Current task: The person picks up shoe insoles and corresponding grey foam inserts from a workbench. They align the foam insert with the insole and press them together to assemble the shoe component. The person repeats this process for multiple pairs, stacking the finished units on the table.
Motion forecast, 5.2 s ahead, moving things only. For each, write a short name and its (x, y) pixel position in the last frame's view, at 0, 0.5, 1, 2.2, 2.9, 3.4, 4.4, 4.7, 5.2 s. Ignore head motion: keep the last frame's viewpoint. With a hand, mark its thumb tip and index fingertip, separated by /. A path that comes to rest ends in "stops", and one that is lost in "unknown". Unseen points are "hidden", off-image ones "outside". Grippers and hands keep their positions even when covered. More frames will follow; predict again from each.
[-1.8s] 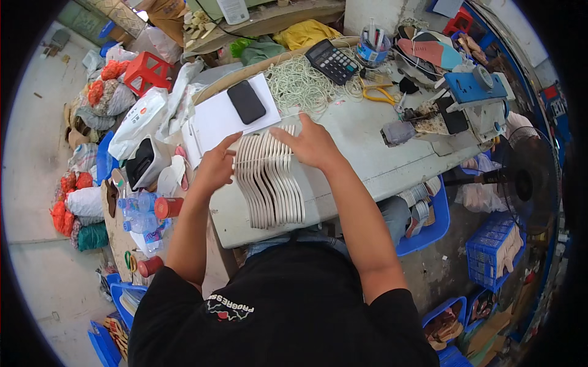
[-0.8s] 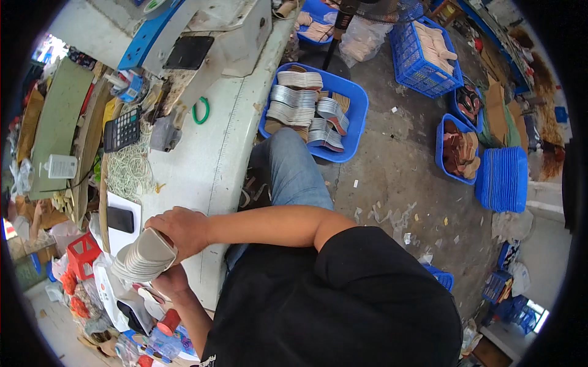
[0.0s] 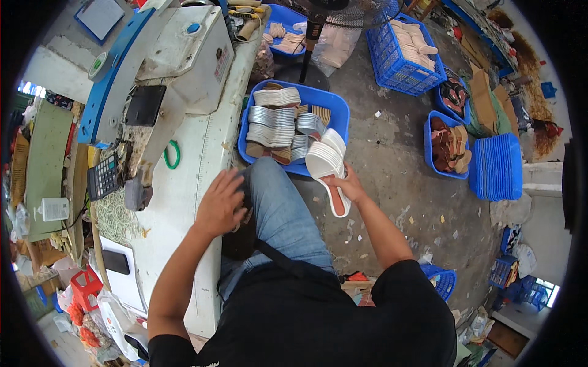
bundle of white insoles: (328, 163) (314, 106) (277, 103) stops
stack of silver-edged insoles: hidden hidden hidden outside outside (144, 301) (164, 288) (158, 294) (179, 296)
stack of silver-edged insoles: hidden hidden hidden hidden hidden hidden (160, 281) (155, 270) (203, 264)
left hand: (248, 208)/(245, 189) (245, 207)/(239, 196) (237, 207)/(234, 194) outside outside/(154, 357) (137, 300)/(137, 280) (172, 283)/(169, 272) (176, 304)/(168, 283) (170, 305)/(161, 287)
right hand: (328, 182)/(340, 161) (311, 116)/(322, 104) (236, 208)/(232, 196) (215, 291)/(211, 287) (175, 361)/(155, 365) (222, 310)/(220, 306) (191, 292)/(178, 272) (199, 283)/(182, 266) (232, 231)/(210, 220)

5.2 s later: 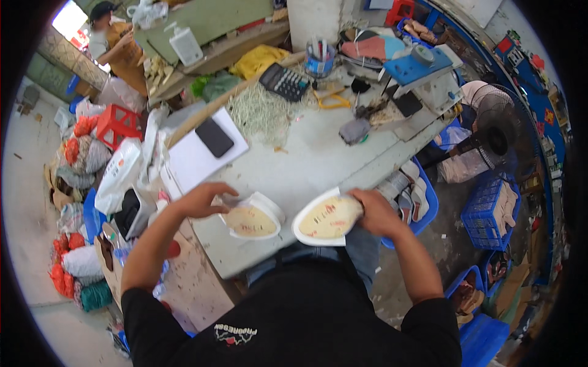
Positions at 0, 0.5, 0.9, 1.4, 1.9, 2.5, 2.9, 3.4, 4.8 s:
stack of silver-edged insoles: (250, 218) (246, 217) (242, 224) (249, 221) (235, 235) stops
stack of silver-edged insoles: (326, 218) (312, 224) (289, 223) (292, 203) (297, 212) (297, 208) (299, 214) (315, 198) (315, 198)
silver-edged cream insole: hidden hidden hidden hidden hidden (287, 210) (285, 211) (305, 211) (308, 182)
left hand: (222, 215)/(235, 196) (232, 221)/(244, 204) (224, 226)/(240, 209) (234, 224)/(249, 206) (213, 224)/(231, 206) (254, 213)/(267, 197) (247, 213)/(260, 196) (296, 209)/(300, 193) (304, 183)/(314, 181)
right hand: (352, 218)/(348, 197) (338, 220)/(330, 201) (295, 188)/(286, 190) (300, 198)/(312, 179) (294, 213)/(283, 192) (316, 204)/(324, 185) (303, 217)/(303, 204) (320, 190)/(317, 193) (326, 197)/(327, 212)

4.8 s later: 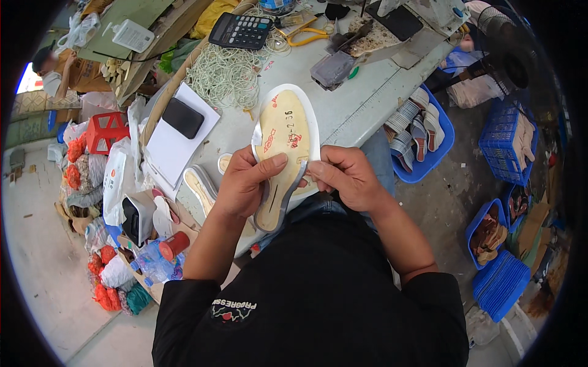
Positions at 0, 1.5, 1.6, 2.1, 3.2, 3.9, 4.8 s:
silver-edged cream insole: (285, 151) (312, 74) (307, 69) (291, 83) (303, 107) (327, 159) (310, 171)
left hand: (279, 154)/(293, 147) (298, 63)/(293, 63) (288, 59)/(285, 61) (270, 76)/(274, 78) (286, 86)/(298, 85) (311, 168)/(315, 148) (296, 177)/(304, 160)
right hand: (311, 166)/(318, 181) (343, 80)/(339, 79) (335, 69)/(341, 78) (322, 61)/(347, 85) (324, 118)/(324, 136) (316, 173)/(320, 149) (355, 208)/(334, 179)

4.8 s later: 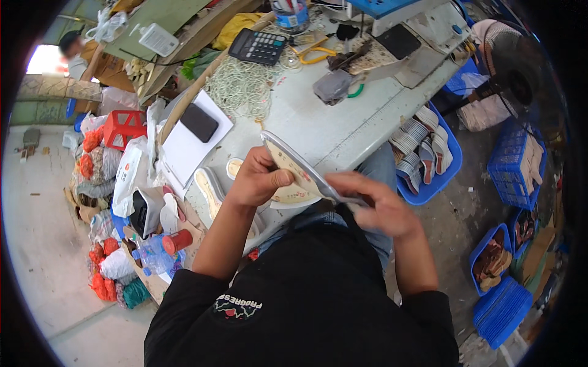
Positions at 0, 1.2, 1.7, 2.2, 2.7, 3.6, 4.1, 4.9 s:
stack of silver-edged insoles: (287, 195) (282, 189) (288, 181) stops
silver-edged cream insole: (303, 174) (300, 125) stops
silver-edged cream insole: (287, 195) (278, 187) (284, 186) (284, 176) (285, 155) (294, 147) (320, 127) (297, 88)
left hand: (293, 181)/(302, 168) (255, 192)/(264, 176) (269, 186)/(277, 163) (282, 178)/(283, 158) (281, 159)/(294, 148) (283, 146)/(301, 138) (297, 122)/(290, 123) (276, 79)/(280, 82)
right hand: (346, 215)/(328, 186) (299, 183)/(307, 164) (291, 157)/(293, 162) (307, 179)/(306, 164) (311, 166)/(310, 175) (311, 180)/(316, 175) (348, 126)/(335, 128) (326, 78)/(348, 102)

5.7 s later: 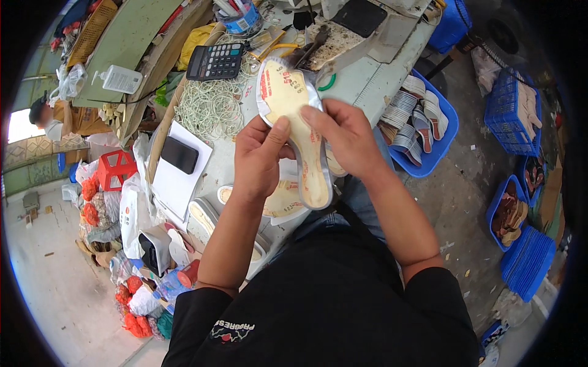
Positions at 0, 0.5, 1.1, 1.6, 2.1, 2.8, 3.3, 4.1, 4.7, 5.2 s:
stack of silver-edged insoles: (280, 199) (280, 199) (280, 199) (280, 199) (283, 196) (275, 208) (222, 203) stops
silver-edged cream insole: (296, 128) (262, 140) (224, 274) (207, 198) (273, 140) (299, 149) stops
silver-edged cream insole: (280, 198) (280, 198) (280, 198) (280, 198) (284, 195) (275, 200) (289, 210) (285, 195) (274, 178) (275, 181)
left hand: (279, 121)/(290, 112) (251, 112)/(264, 105) (293, 207)/(293, 186) (241, 180)/(243, 163) (259, 214)/(261, 190) (251, 219)/(253, 191) (269, 221)/(274, 187) (276, 204)/(271, 181) (269, 190)/(280, 174) (272, 190)/(283, 176)
right hand: (306, 108)/(317, 130) (305, 145)/(309, 158) (274, 226)/(272, 203) (287, 198)/(274, 159) (313, 152)/(309, 122) (291, 192)/(296, 179) (284, 180)/(287, 183) (305, 197)/(304, 177) (284, 186)/(277, 179) (284, 186)/(277, 184)

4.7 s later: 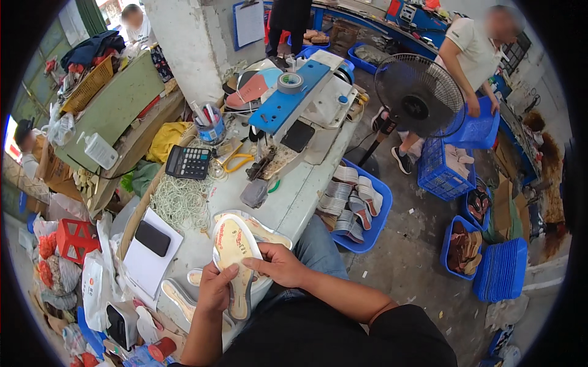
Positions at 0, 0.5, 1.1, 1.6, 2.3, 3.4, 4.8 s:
silver-edged cream insole: (237, 260) (237, 262) (235, 261) (232, 250) (226, 250) (196, 170) (253, 255)
left hand: (235, 267)/(242, 256) (237, 267)/(244, 257) (236, 266)/(244, 257) (238, 262)/(243, 251) (228, 255)/(237, 248) (190, 144)/(212, 139) (243, 267)/(238, 264)
right hand: (246, 262)/(240, 259) (246, 263)/(240, 263) (247, 258)/(243, 263) (258, 258)/(274, 268) (262, 271)/(273, 267) (275, 240)/(278, 235) (270, 247)/(263, 248)

